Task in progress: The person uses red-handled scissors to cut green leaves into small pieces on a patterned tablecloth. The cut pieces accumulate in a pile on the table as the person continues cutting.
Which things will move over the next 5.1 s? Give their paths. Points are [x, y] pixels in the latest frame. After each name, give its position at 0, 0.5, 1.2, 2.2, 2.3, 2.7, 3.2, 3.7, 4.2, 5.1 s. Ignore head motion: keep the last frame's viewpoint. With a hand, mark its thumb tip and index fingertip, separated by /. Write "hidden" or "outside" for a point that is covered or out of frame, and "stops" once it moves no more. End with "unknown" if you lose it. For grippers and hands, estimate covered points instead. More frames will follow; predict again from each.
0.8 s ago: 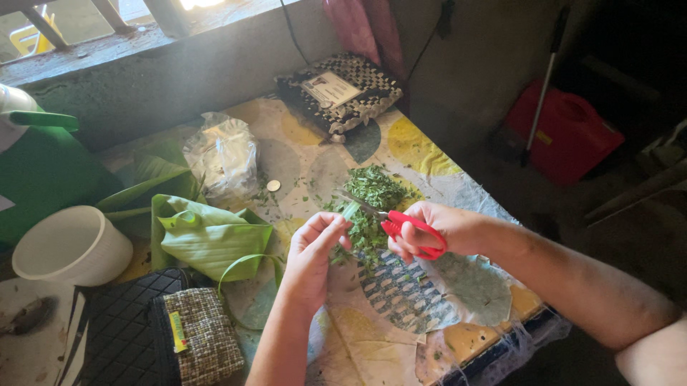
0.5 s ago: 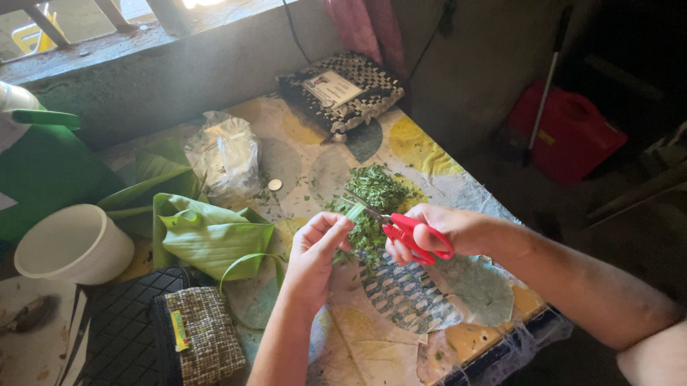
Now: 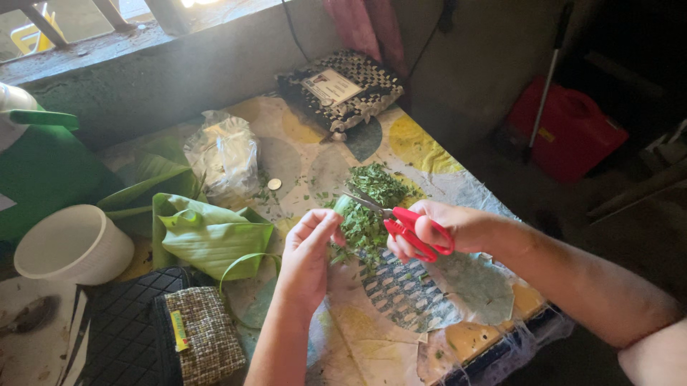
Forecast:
small rolled green leaf: [341, 206] [351, 212] [348, 210] [351, 207] [353, 210] [349, 208] [352, 211] [355, 213] [343, 206] [341, 208]
right hand: [409, 247]/[420, 258] [397, 241]/[414, 261] [418, 233]/[410, 257] [398, 237]/[408, 257] [424, 233]/[410, 262] [399, 237]/[408, 254] [401, 237]/[412, 259] [434, 240]/[414, 264] stops

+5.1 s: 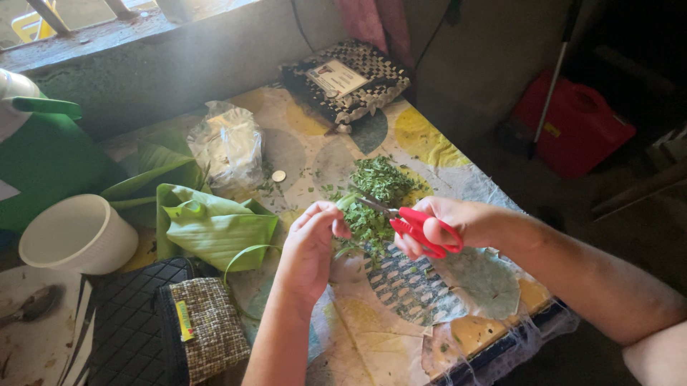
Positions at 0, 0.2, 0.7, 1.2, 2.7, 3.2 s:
small rolled green leaf: [345, 203] [355, 210] [355, 210] [358, 210] [358, 209] [350, 209]
left hand: [332, 212]/[337, 215] [345, 219]/[348, 221] [346, 219]/[348, 223] [352, 218]/[354, 220] [348, 219]/[350, 221] [340, 217]/[342, 221]
right hand: [436, 238]/[423, 255] [440, 238]/[421, 260] [410, 242]/[431, 250] [419, 233]/[419, 257] [420, 234]/[416, 259] [422, 240]/[431, 242]

